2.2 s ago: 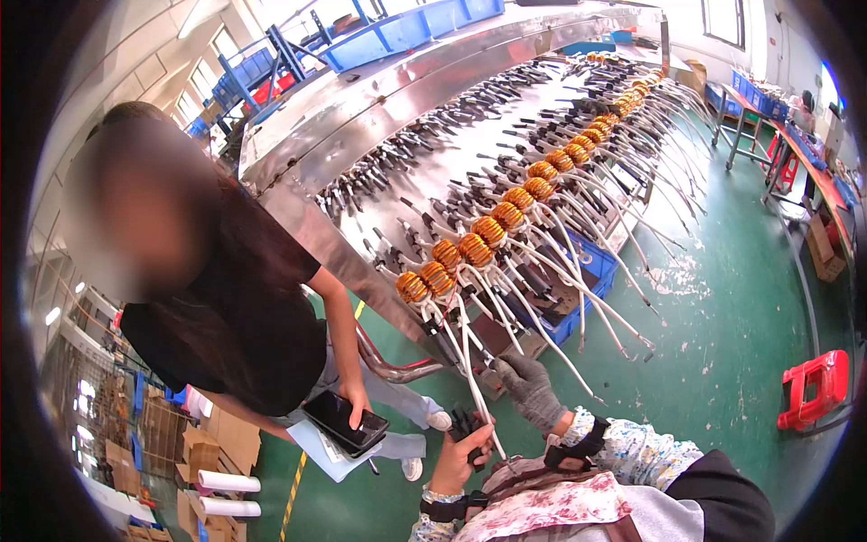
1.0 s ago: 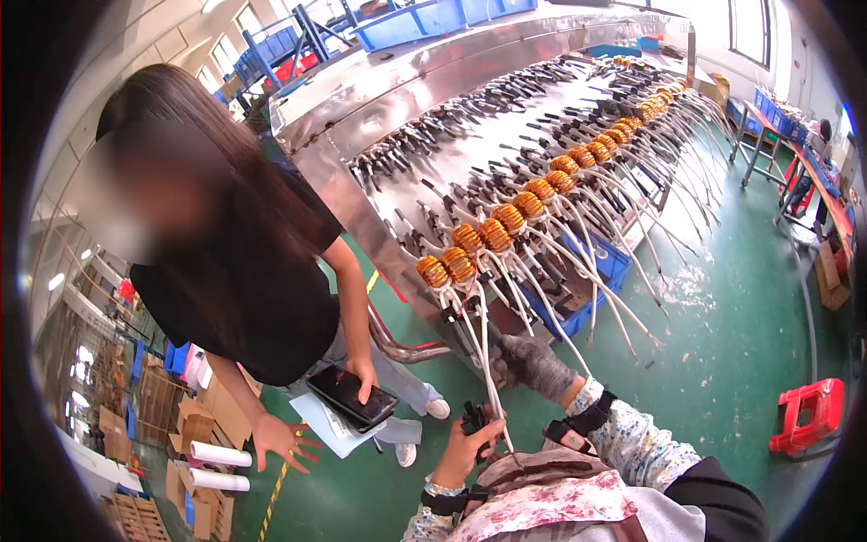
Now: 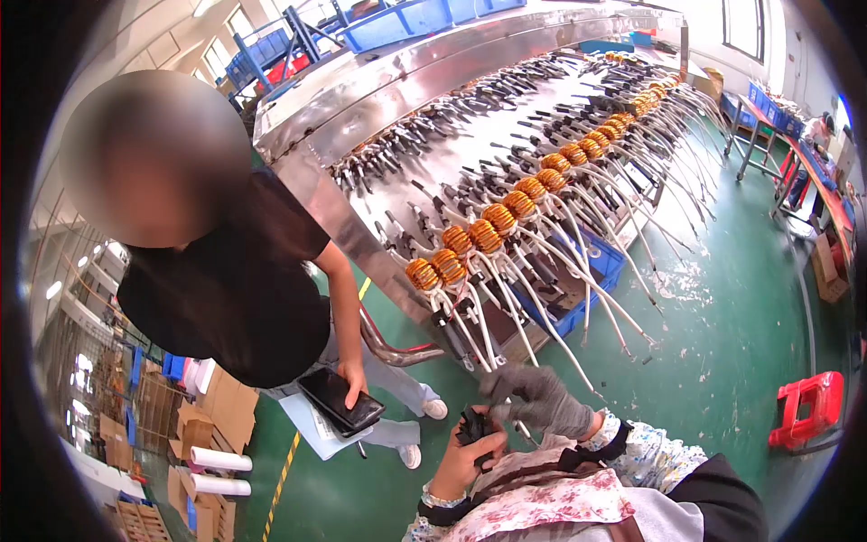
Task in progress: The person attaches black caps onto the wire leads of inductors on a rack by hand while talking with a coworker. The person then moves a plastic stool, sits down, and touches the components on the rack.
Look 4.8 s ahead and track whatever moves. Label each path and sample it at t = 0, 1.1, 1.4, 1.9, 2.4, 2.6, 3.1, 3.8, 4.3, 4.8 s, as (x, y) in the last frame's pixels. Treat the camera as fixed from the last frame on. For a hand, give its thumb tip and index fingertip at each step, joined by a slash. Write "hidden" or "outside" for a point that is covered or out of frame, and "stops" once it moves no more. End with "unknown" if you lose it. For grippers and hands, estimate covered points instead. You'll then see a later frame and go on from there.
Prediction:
black cap: (489, 417) (497, 326) (498, 321) (489, 311) (490, 305) (489, 303) hidden hidden hidden hidden
black cap: hidden hidden hidden hidden hidden hidden (479, 422) (534, 327) (529, 323) (526, 305)
left hand: (498, 428)/(495, 413) (502, 431)/(501, 419) (500, 432)/(498, 420) (497, 434)/(496, 423) (503, 437)/(500, 424) (507, 438)/(504, 426) (502, 437)/(501, 426) (513, 439)/(512, 425) (505, 442)/(504, 428) (494, 445)/(492, 433)
right hand: (494, 416)/(494, 402) (506, 319)/(502, 326) (503, 315)/(499, 318) (504, 308)/(497, 323) (506, 298)/(497, 308) (501, 300)/(492, 309) (487, 400)/(483, 393) (546, 331)/(536, 334) (540, 324)/(532, 323) (528, 310)/(532, 314)

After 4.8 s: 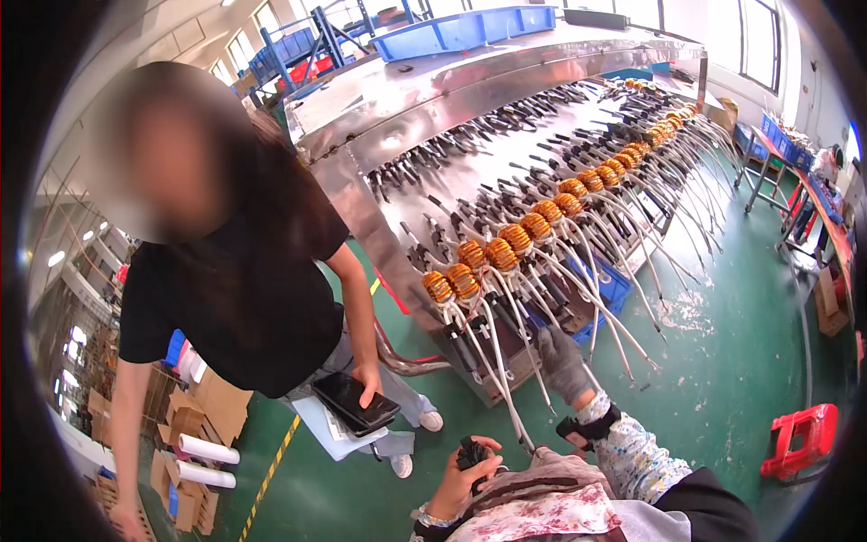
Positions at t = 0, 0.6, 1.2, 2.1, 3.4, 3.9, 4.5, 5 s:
bunch of black caps: (470, 457) (470, 446) (482, 417) (491, 443) (473, 434) (479, 428) (504, 420) (513, 408)
black cap: hidden hidden (515, 426) (559, 314) (534, 311) (544, 305) (557, 299) (557, 295)
left hand: (497, 458)/(495, 446) (493, 446)/(496, 430) (488, 407)/(492, 397) (509, 437)/(508, 429) (491, 433)/(494, 420) (494, 426)/(495, 417) (524, 419)/(516, 406) (532, 404)/(528, 393)
right hand: (538, 329)/(541, 333) (540, 315)/(531, 322) (528, 431)/(527, 414) (572, 309)/(552, 316) (553, 286)/(543, 303) (559, 302)/(553, 314) (552, 311)/(566, 289) (555, 307)/(564, 284)

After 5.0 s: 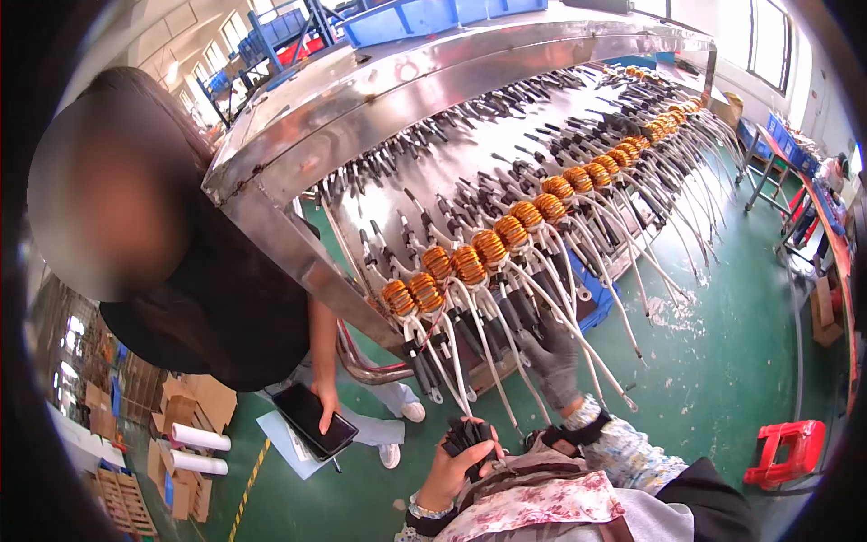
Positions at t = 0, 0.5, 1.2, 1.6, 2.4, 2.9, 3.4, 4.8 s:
bunch of black caps: (467, 439) (470, 424) (460, 435) (459, 440) (456, 439) (457, 435) (482, 423) (561, 369)
black cap: hidden (519, 393) (542, 320) (542, 305) (531, 297) (529, 300) hidden hidden
black cap: hidden hidden hidden hidden hidden hidden (512, 406) (585, 314)
left hand: (487, 438)/(485, 424) (496, 423)/(495, 415) (484, 435)/(481, 429) (485, 442)/(484, 437) (482, 446)/(476, 428) (480, 435)/(486, 423) (503, 424)/(500, 409) (579, 367)/(586, 360)
right hand: (522, 332)/(535, 305) (534, 386)/(525, 381) (543, 317)/(534, 321) (544, 297)/(544, 299) (545, 296)/(538, 306) (546, 296)/(541, 312) (518, 415)/(515, 406) (592, 315)/(589, 314)

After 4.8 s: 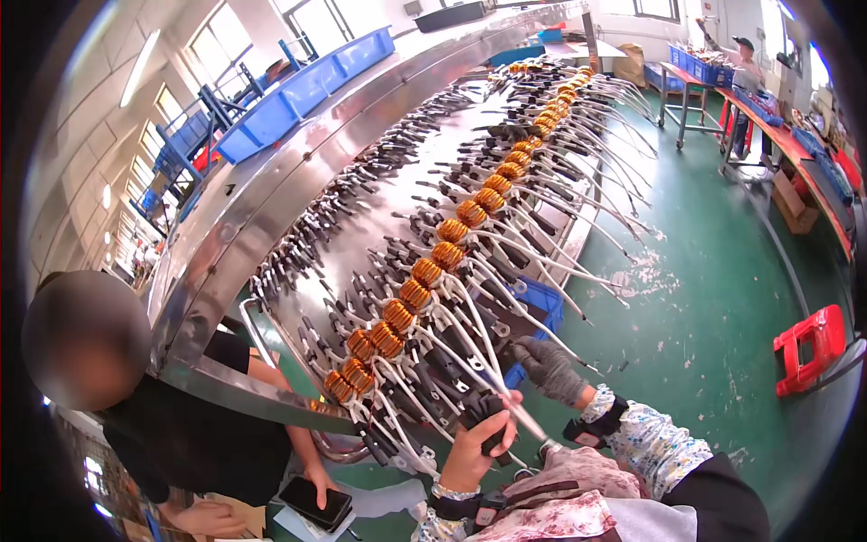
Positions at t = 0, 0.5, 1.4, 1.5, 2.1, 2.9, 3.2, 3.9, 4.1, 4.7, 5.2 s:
bunch of black caps: (484, 417) (461, 427) (464, 425) (467, 429) (468, 431) (445, 452) (448, 455) (498, 431) (498, 428) (483, 447) (483, 454)
black cap: (508, 348) (476, 332) (476, 327) (475, 314) (474, 318) (469, 326) hidden hidden hidden hidden hidden
black cap: hidden hidden hidden hidden hidden hidden hidden (524, 328) (517, 326) (516, 318) (492, 302)
left hand: (501, 411)/(507, 401) (479, 422)/(486, 412) (481, 424)/(489, 413) (483, 426)/(491, 415) (487, 427)/(494, 419) (465, 447)/(465, 436) (465, 447)/(466, 440) (523, 423)/(518, 404) (520, 421)/(515, 402) (509, 441)/(502, 418) (508, 447)/(502, 426)
right hand: (514, 348)/(513, 347) (477, 337)/(480, 333) (476, 330)/(482, 329) (476, 329)/(483, 330) (466, 312)/(472, 324) (476, 319)/(479, 337) (479, 343)/(484, 332) (527, 315)/(514, 323) (521, 318)/(509, 323) (519, 316)/(513, 322) (486, 311)/(484, 323)

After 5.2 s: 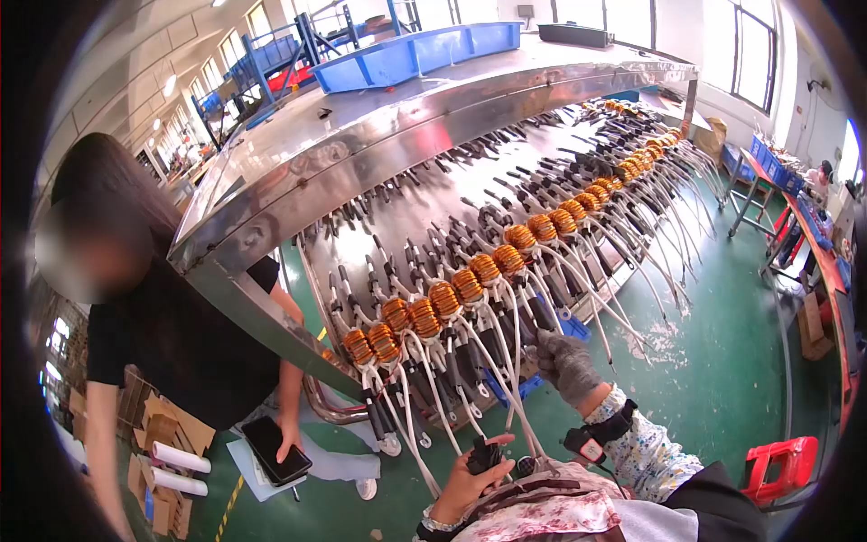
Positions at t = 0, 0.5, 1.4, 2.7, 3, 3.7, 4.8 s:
bunch of black caps: (484, 458) (480, 458) (491, 454) (484, 450) (488, 447) (476, 453) (494, 435)
black cap: hidden hidden hidden (562, 313) (559, 297) (554, 290) hidden
left hand: (511, 458)/(510, 437) (502, 461)/(497, 450) (510, 457)/(511, 450) (510, 451)/(508, 448) (512, 449)/(510, 446) (499, 451)/(501, 447) (519, 435)/(517, 431)
right hand: (535, 324)/(529, 335) (541, 312)/(530, 325) (542, 332)/(543, 355) (561, 310)/(554, 319) (557, 302)/(559, 308) (562, 293)/(555, 303) (559, 377)/(553, 376)

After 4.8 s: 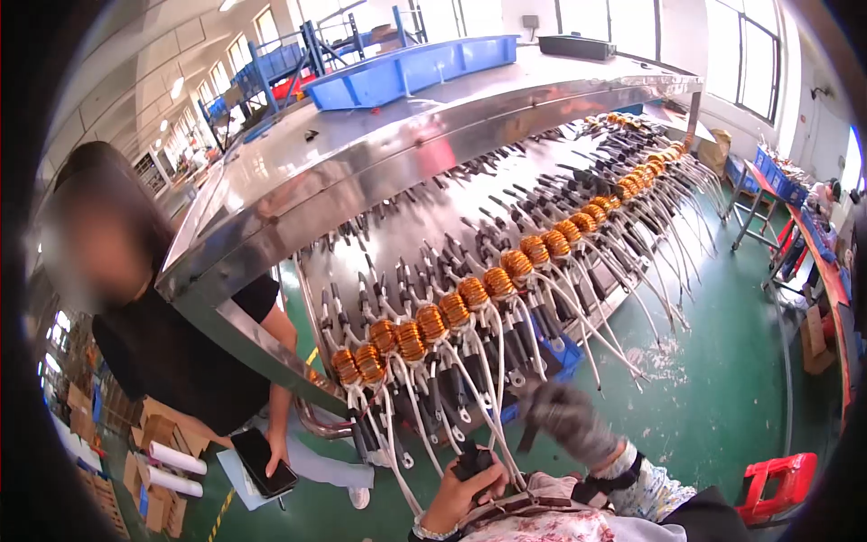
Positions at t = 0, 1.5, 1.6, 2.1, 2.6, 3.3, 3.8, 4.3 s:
bunch of black caps: (471, 462) (457, 475) (458, 472) (471, 471) (492, 480) stops
black cap: (528, 435) (548, 310) (549, 312) (555, 318) hidden hidden hidden hidden
black cap: hidden hidden hidden hidden (495, 458) (586, 329) (584, 308) (580, 299)
left hand: (496, 463)/(495, 459) (479, 472)/(479, 466) (478, 471)/(478, 462) (491, 470)/(491, 463) (518, 478)/(519, 472) (517, 475)/(514, 466) stops
right hand: (536, 411)/(531, 409) (559, 301)/(553, 313) (559, 303)/(553, 314) (562, 309)/(553, 323) (499, 463)/(499, 458) (592, 321)/(581, 326) (588, 317)/(578, 319) (581, 300)/(578, 309)

